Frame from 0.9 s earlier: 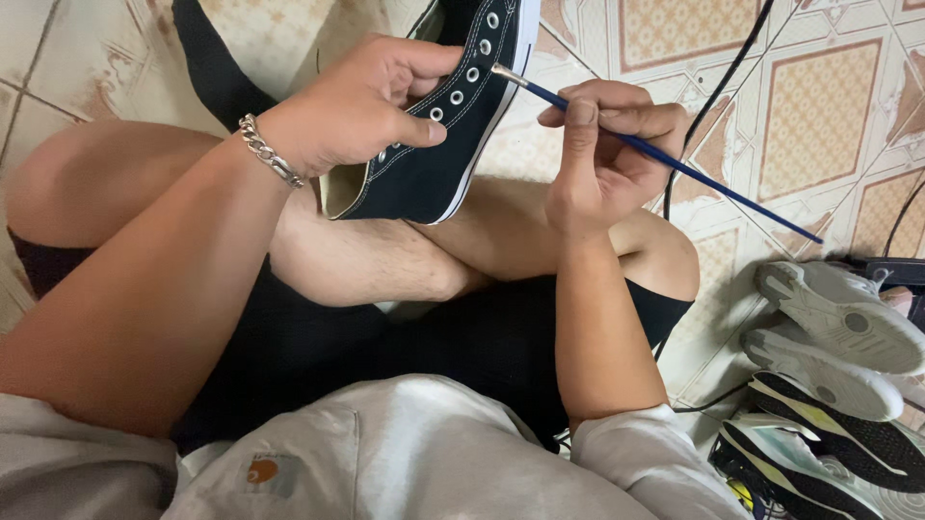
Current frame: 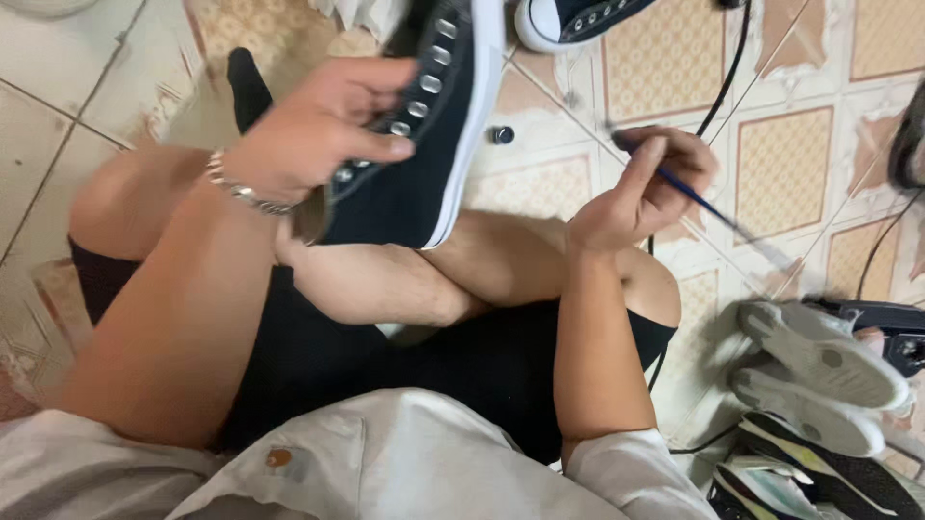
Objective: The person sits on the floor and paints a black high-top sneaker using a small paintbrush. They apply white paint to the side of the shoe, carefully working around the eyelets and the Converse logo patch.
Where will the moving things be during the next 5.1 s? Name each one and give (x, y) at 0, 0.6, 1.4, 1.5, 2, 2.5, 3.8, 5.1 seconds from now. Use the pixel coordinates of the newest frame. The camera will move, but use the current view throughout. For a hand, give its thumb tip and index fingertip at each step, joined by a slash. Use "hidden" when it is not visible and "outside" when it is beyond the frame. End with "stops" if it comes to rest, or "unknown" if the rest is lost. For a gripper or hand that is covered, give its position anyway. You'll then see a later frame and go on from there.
black high-top sneaker: (419, 144) (272, 28) (399, 113) (410, 136) (417, 160) (412, 164) (410, 166) (403, 75)
blue paintbrush: (694, 198) (676, 149) (656, 93) (623, 86) (501, 120) (507, 103) (481, 118) (715, 47)
crumpled white tissue: hidden hidden (556, 122) (537, 115) (478, 112) (477, 110) (474, 119) (631, 126)
left hand: (422, 154)/(460, 89) (292, 81)/outside (410, 158)/(433, 63) (424, 174)/(457, 84) (419, 176)/(394, 156) (418, 178)/(379, 145) (415, 188)/(408, 166) (382, 3)/(371, 17)
right hand: (663, 144)/(658, 141) (388, 41)/(394, 56) (580, 98)/(587, 124) (535, 113)/(555, 110) (475, 109)/(468, 90) (480, 104)/(467, 99) (481, 109)/(462, 99) (689, 58)/(677, 76)

